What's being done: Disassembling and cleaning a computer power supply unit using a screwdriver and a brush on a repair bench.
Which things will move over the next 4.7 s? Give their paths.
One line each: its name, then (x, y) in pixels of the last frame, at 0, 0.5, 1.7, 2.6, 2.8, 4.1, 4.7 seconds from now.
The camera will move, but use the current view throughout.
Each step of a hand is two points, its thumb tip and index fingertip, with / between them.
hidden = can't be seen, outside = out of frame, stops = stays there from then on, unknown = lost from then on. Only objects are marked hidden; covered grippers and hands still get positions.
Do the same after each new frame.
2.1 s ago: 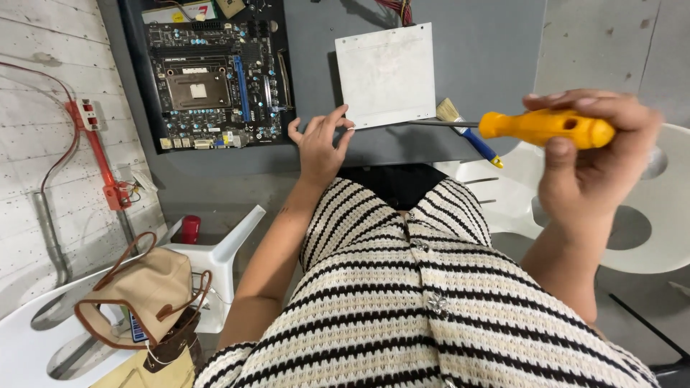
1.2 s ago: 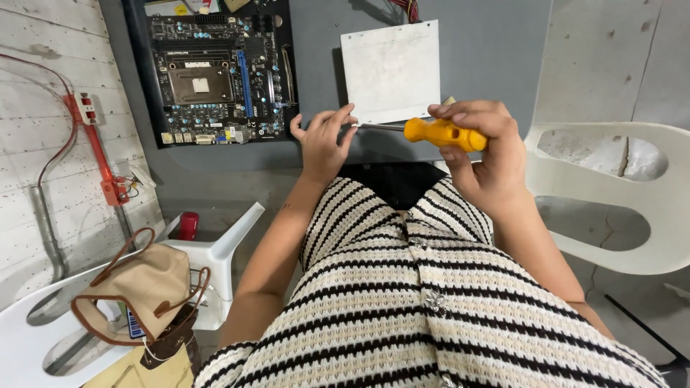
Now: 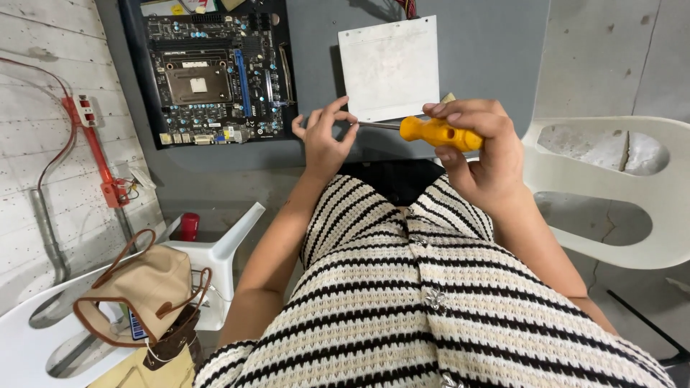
yellow-handled screwdriver: (418, 129) (418, 130) (401, 135) (401, 136) (378, 129) (362, 111) (374, 129)
left hand: (355, 123)/(347, 99) (354, 123)/(348, 100) (352, 120)/(347, 101) (352, 123)/(348, 102) (380, 139)/(370, 96) (359, 120)/(365, 97) (386, 133)/(382, 116)
right hand: (433, 145)/(449, 120) (434, 150)/(452, 124) (404, 166)/(423, 133) (397, 169)/(432, 132) (353, 137)/(419, 124) (416, 128)/(350, 127) (352, 141)/(401, 114)

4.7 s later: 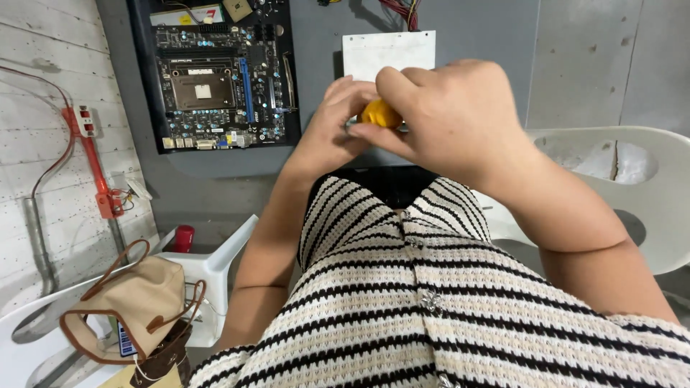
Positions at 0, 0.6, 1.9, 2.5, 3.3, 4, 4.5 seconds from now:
yellow-handled screwdriver: (376, 114) (373, 120) (459, 104) (499, 110) (411, 119) (401, 117) (386, 126)
left hand: (386, 125)/(382, 110) (330, 105)/(341, 100) (365, 88)/(346, 88) (353, 108)/(353, 82) (364, 119)/(376, 116) (365, 120)/(372, 120) (379, 134)/(388, 85)
right hand: (355, 126)/(402, 100) (390, 141)/(391, 102) (497, 102)/(525, 78) (563, 106)/(559, 109) (417, 135)/(444, 103) (406, 135)/(425, 99) (396, 148)/(383, 128)

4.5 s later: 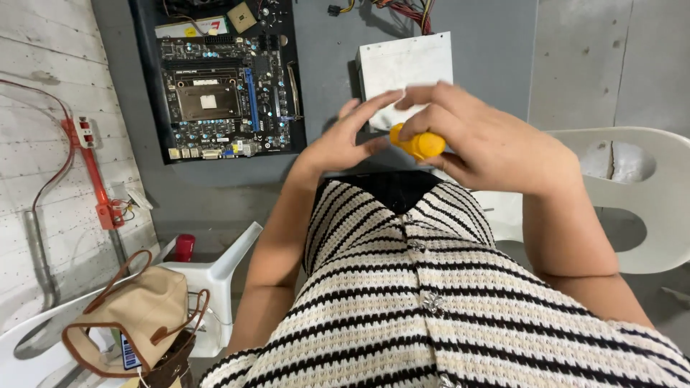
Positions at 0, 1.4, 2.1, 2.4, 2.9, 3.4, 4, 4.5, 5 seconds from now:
yellow-handled screwdriver: (408, 137) (400, 110) (430, 109) (509, 93) (512, 109) (512, 107) (508, 57) (471, 42) outside
left hand: (393, 143)/(400, 95) (423, 122)/(429, 97) (413, 137)/(423, 88) (372, 128)/(376, 124) (362, 127)/(371, 126) (358, 126)/(364, 128) (317, 60)/(317, 54) (337, 59)/(341, 41) (363, 49)/(374, 44)
right hand: (418, 157)/(405, 139) (486, 90)/(418, 92) (424, 124)/(431, 62) (524, 96)/(579, 37) (527, 113)/(573, 64) (533, 108)/(570, 69) (539, 72)/(575, 39) (465, 51)/(531, 4) outside

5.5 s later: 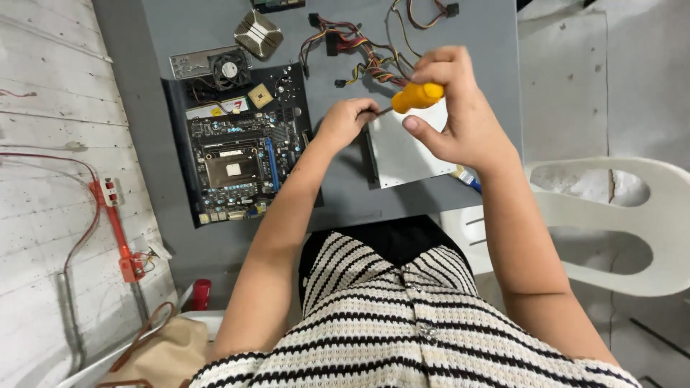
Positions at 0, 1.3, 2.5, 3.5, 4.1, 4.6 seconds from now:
yellow-handled screwdriver: (406, 100) (393, 98) (401, 67) (393, 114) (412, 117) (418, 130)
left hand: (372, 115)/(379, 113) (427, 107)/(390, 89) (414, 92)/(398, 59) (393, 113)/(387, 97) (392, 126)/(403, 93) (379, 120)/(382, 103)
right hand: (406, 119)/(417, 78) (409, 100)/(400, 94) (407, 101)/(366, 88) (379, 123)/(381, 102) (400, 120)/(409, 106) (424, 138)/(406, 111)

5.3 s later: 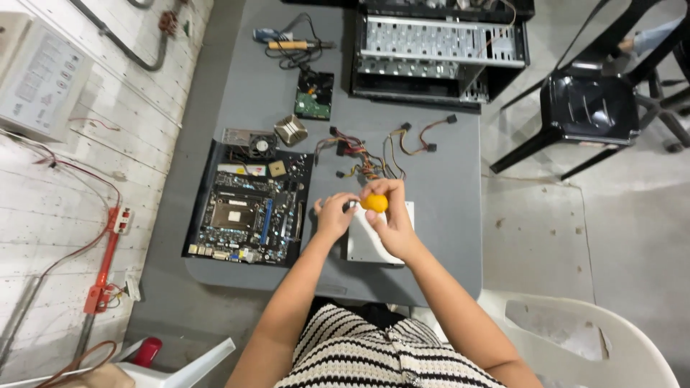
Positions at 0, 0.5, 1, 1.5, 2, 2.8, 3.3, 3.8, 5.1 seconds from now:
yellow-handled screwdriver: (371, 203) (375, 204) (383, 191) (422, 197) (475, 258) (465, 262) (457, 262) (444, 256) (423, 246)
left hand: (355, 207)/(359, 199) (355, 205)/(359, 203) (356, 206)/(357, 203) (356, 199)/(357, 194) (302, 184)/(302, 182) (317, 187)/(327, 184) (394, 254)/(409, 248) (412, 262)/(419, 262) (432, 264)/(436, 251)
right hand: (368, 209)/(377, 196) (367, 210)/(367, 194) (373, 202)/(385, 174) (423, 199)/(445, 176) (495, 259)/(542, 258) (476, 269)/(514, 262) (468, 268)/(512, 261) (450, 260)/(479, 243) (418, 256)/(437, 248)

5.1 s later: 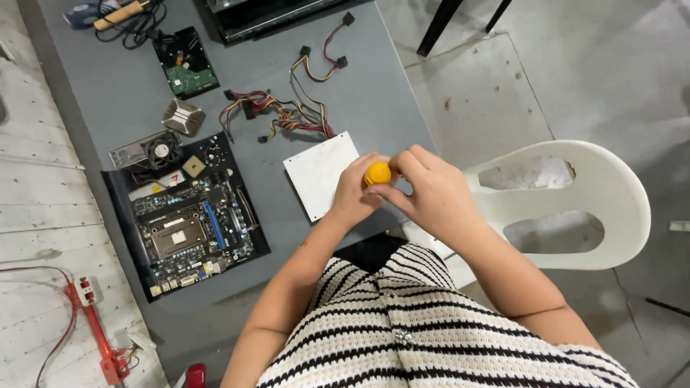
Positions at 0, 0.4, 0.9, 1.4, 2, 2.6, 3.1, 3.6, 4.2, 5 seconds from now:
yellow-handled screwdriver: (375, 176) (373, 176) (383, 175) (391, 170) (402, 173) (388, 171) (388, 159) (431, 160) (416, 150) (387, 152)
left hand: (397, 185)/(394, 170) (392, 176)/(378, 148) (393, 179)/(378, 163) (396, 178)/(388, 159) (403, 188)/(400, 161) (386, 192)/(388, 154) (402, 179)/(397, 148) (361, 190)/(367, 179) (302, 168)/(301, 166) (285, 197)/(282, 192)
right hand: (375, 188)/(391, 171) (363, 215)/(366, 151) (411, 178)/(406, 142) (423, 161)/(426, 130) (402, 186)/(431, 139) (373, 196)/(390, 141) (375, 188)/(399, 131) (436, 159)/(456, 129) (438, 166)/(450, 161) (396, 170)/(404, 155)

